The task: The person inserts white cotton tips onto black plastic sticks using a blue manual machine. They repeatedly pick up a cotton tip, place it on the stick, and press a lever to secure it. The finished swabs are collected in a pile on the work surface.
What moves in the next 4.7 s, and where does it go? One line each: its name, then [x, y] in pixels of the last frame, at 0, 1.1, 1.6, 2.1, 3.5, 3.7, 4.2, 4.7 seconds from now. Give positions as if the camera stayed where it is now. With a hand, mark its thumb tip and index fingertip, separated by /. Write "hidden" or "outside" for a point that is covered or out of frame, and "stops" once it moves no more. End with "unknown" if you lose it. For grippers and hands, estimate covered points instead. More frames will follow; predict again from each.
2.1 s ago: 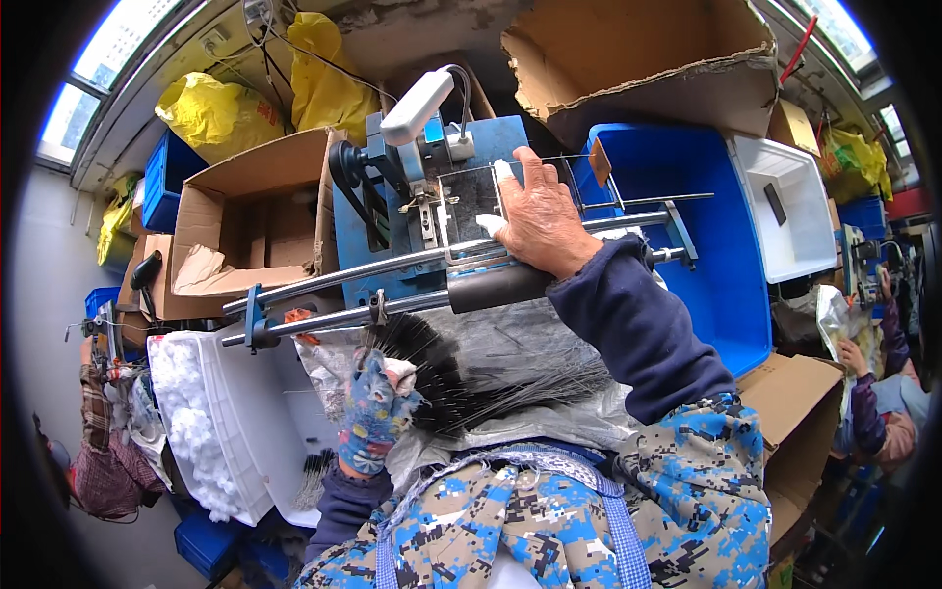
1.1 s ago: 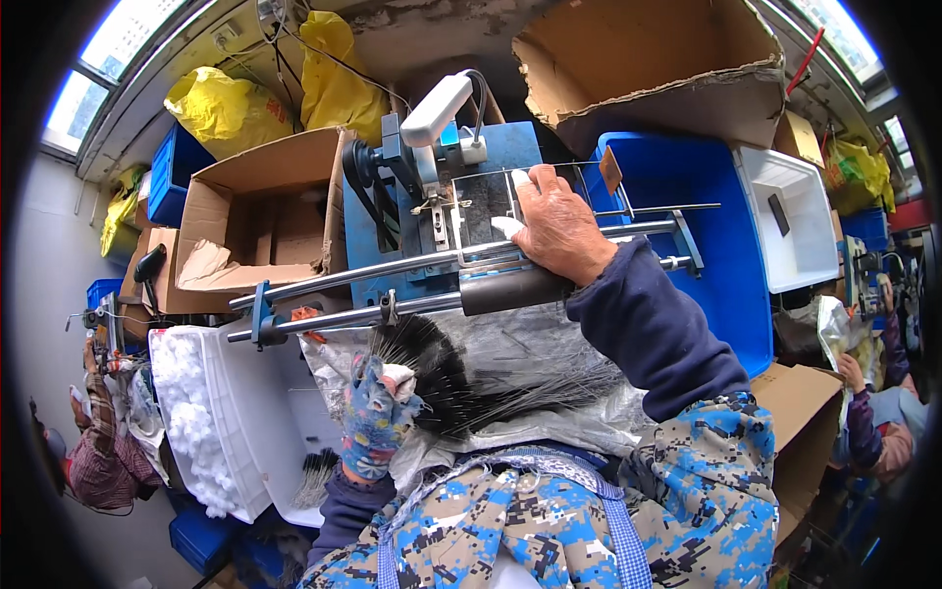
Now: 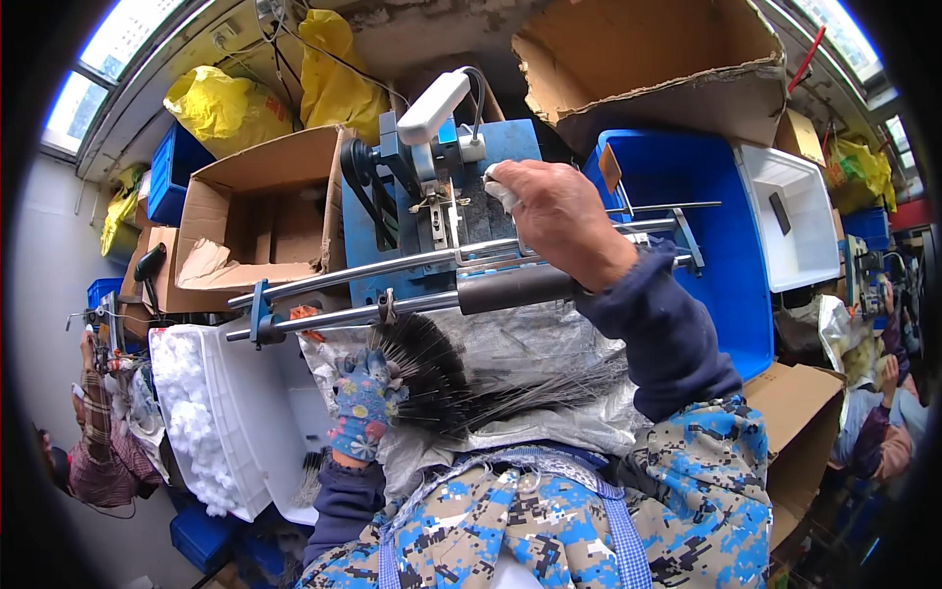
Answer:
thin black-tipped wire brush: hidden hidden hidden hidden hidden hidden [554, 169] [535, 168]
left hand: [401, 390]/[386, 363] [396, 386]/[395, 370] [413, 390]/[411, 375] [425, 386]/[428, 374] [415, 382]/[406, 370] [437, 383]/[433, 359] [403, 374]/[391, 351] [408, 374]/[409, 359]
right hand: [507, 189]/[497, 183] [483, 185]/[479, 180] [477, 186]/[479, 178] [498, 226]/[514, 177] [549, 340]/[538, 325] [447, 386]/[435, 366] [486, 181]/[483, 175] [481, 185]/[477, 180]

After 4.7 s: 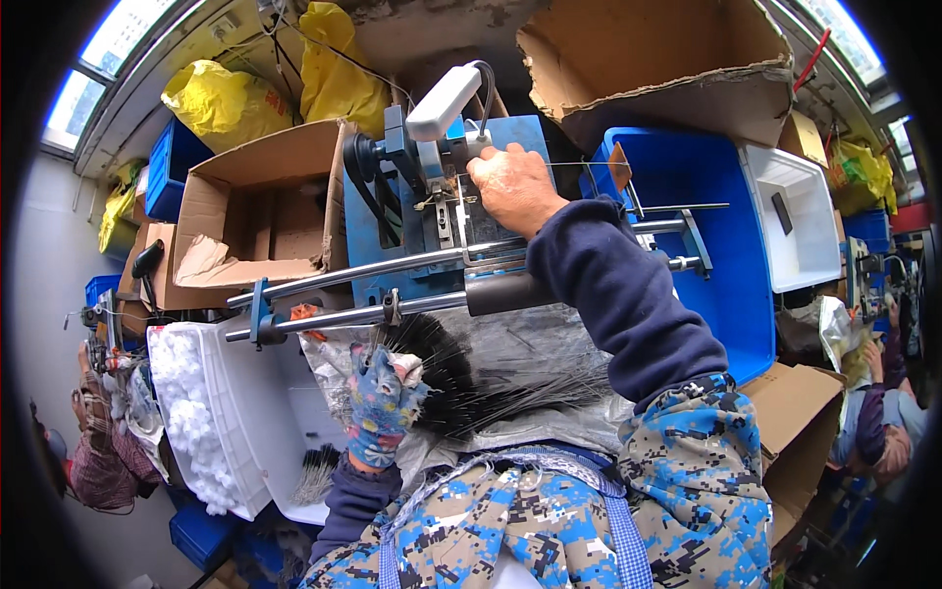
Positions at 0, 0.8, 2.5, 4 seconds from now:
left hand: [411, 375]/[412, 360] [424, 379]/[423, 365] [427, 386]/[427, 376] [396, 387]/[388, 370]
right hand: [486, 182]/[482, 177] [482, 181]/[478, 178] [527, 205]/[529, 173] [483, 182]/[480, 176]

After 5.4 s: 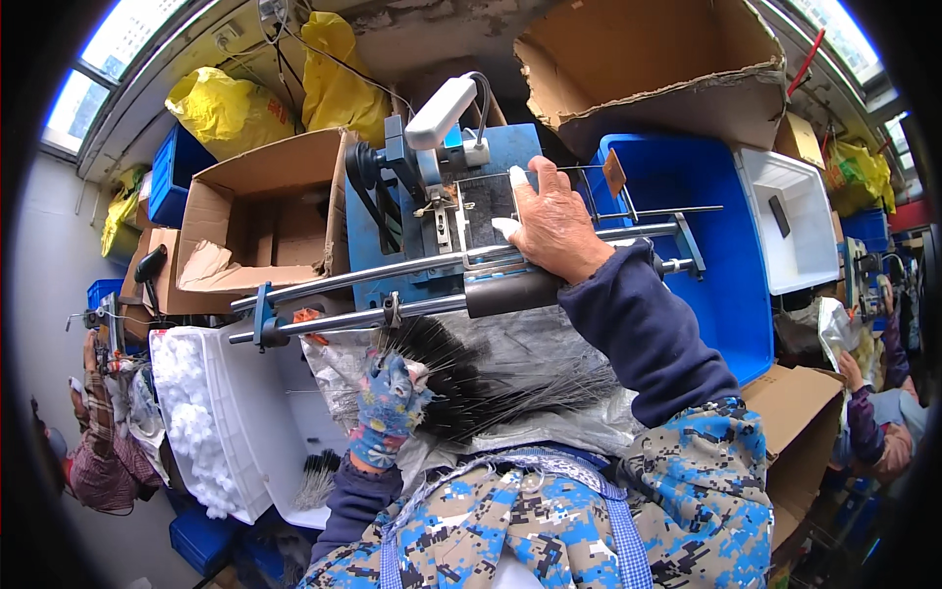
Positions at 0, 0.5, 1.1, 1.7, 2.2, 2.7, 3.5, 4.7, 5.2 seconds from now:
sliding carriage with black grip: [520, 292] [487, 299] [518, 294] [518, 293] [518, 293] [518, 293] [518, 293] [484, 299] [518, 292]
thin black-tipped wire brush: [531, 171] [505, 175] [529, 172] hidden hidden hidden hidden hidden hidden
thin black-tipped wire brush: hidden hidden hidden hidden [595, 212] [546, 172] [533, 171] [504, 174] [534, 172]
left hand: [414, 386]/[413, 372] [413, 388]/[407, 378] [405, 381]/[406, 373] [383, 390]/[372, 379] [453, 380]/[441, 355] [431, 393]/[431, 364] [445, 401]/[441, 367] [434, 406]/[428, 372] [431, 398]/[423, 367]
right hand: [507, 229]/[521, 179] [471, 231]/[493, 178] [507, 229]/[519, 187] [597, 283]/[586, 279] [564, 248]/[526, 249] [486, 188]/[487, 182] [490, 191]/[495, 172] [475, 236]/[492, 183] [555, 182]/[548, 177]

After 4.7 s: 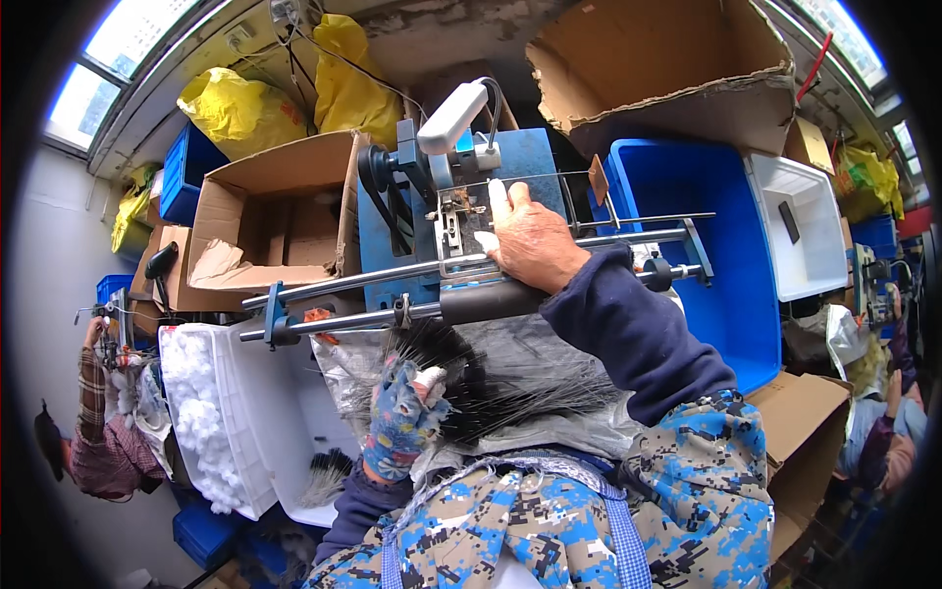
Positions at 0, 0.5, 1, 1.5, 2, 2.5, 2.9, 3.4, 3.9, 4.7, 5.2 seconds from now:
sliding carriage with black grip: [493, 302] [527, 296] [527, 296] [527, 296] [527, 296] [527, 296] [524, 297] [495, 301] [516, 292] [527, 298] [527, 298]
thin black-tipped wire brush: [514, 178] [544, 176] hidden hidden hidden hidden hidden hidden hidden hidden hidden
thin black-tipped wire brush: hidden hidden hidden [574, 199] [554, 174] [543, 174] [536, 177] [516, 178] [529, 175] hidden hidden
left hand: [441, 407]/[436, 374] [439, 399]/[431, 369] [472, 401]/[465, 372] [413, 391]/[396, 358] [416, 395]/[411, 373] [419, 396]/[410, 369] [415, 396]/[418, 379] [427, 392]/[428, 374] [410, 392]/[404, 380] [436, 397]/[430, 380] [414, 403]/[410, 376]
right hand: [485, 240]/[501, 187] [565, 187]/[557, 181] [489, 400]/[477, 376] [514, 197]/[509, 192] [493, 195]/[490, 190] [487, 194]/[485, 191] [509, 224]/[522, 178] [479, 235]/[502, 183] [502, 234]/[519, 190] [498, 385]/[476, 358] [503, 191]/[498, 185]

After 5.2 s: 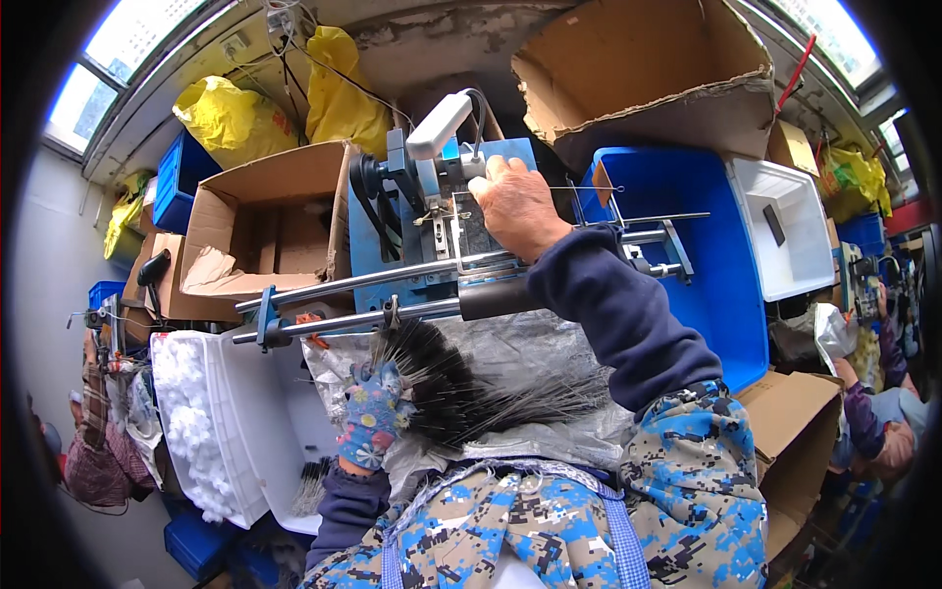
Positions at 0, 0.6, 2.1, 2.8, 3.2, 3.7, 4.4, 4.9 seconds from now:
sliding carriage with black grip: [511, 297] [511, 297] [440, 307] [509, 295] [509, 295] [509, 295] [509, 295] [502, 298]
thin black-tipped wire brush: [551, 187] [542, 185] [473, 189] [524, 209] hidden hidden hidden hidden
thin black-tipped wire brush: hidden hidden hidden hidden [463, 347] [545, 180] [528, 181] [520, 183]
left hand: [404, 406]/[400, 380] [409, 414]/[402, 393] [418, 405]/[411, 385] [313, 396]/[315, 383] [462, 400]/[453, 377] [404, 406]/[402, 384] [417, 403]/[402, 378] [414, 396]/[413, 376]
right hand: [489, 198]/[484, 193] [484, 199]/[482, 195] [430, 247]/[451, 198] [567, 221]/[559, 224] [467, 371]/[448, 365] [484, 196]/[485, 193] [478, 199]/[479, 190] [487, 237]/[504, 190]

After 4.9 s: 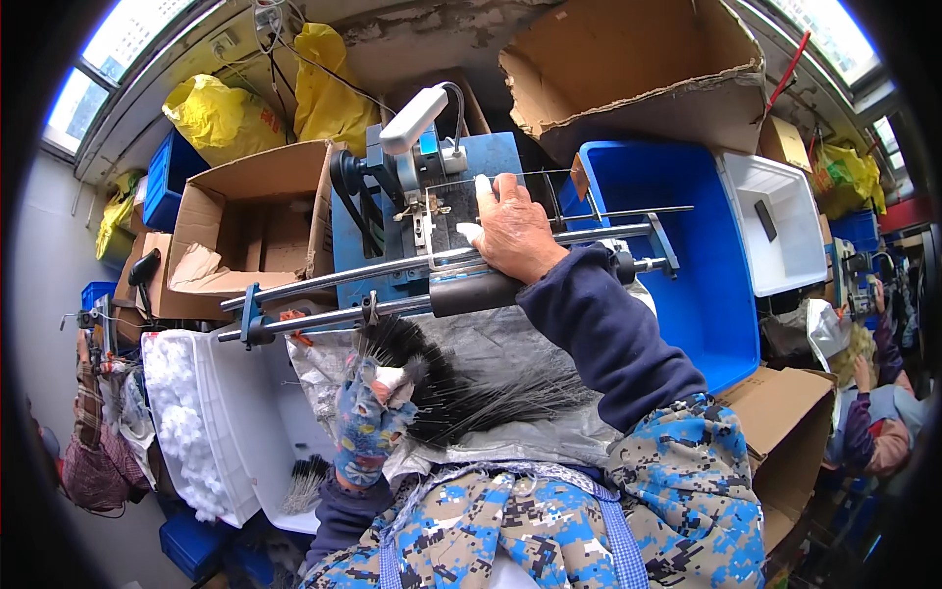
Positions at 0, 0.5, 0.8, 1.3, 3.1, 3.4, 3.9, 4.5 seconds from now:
sliding carriage with black grip: [480, 293] [448, 298] [489, 292] stops
thin black-tipped wire brush: [500, 177] [473, 181] [500, 178] hidden hidden hidden hidden hidden
left hand: [394, 392]/[392, 372] [363, 385]/[361, 374] [351, 372]/[347, 361] [389, 385]/[384, 369] [403, 406]/[405, 381] [409, 411]/[408, 380] [421, 398]/[420, 376] [441, 352]/[449, 327]
right hand: [467, 232]/[485, 185] [441, 239]/[459, 191] [512, 191]/[511, 170] [469, 374]/[458, 354] [462, 196]/[458, 192] [459, 195]/[458, 183] [470, 223]/[487, 178] [458, 198]/[456, 192]

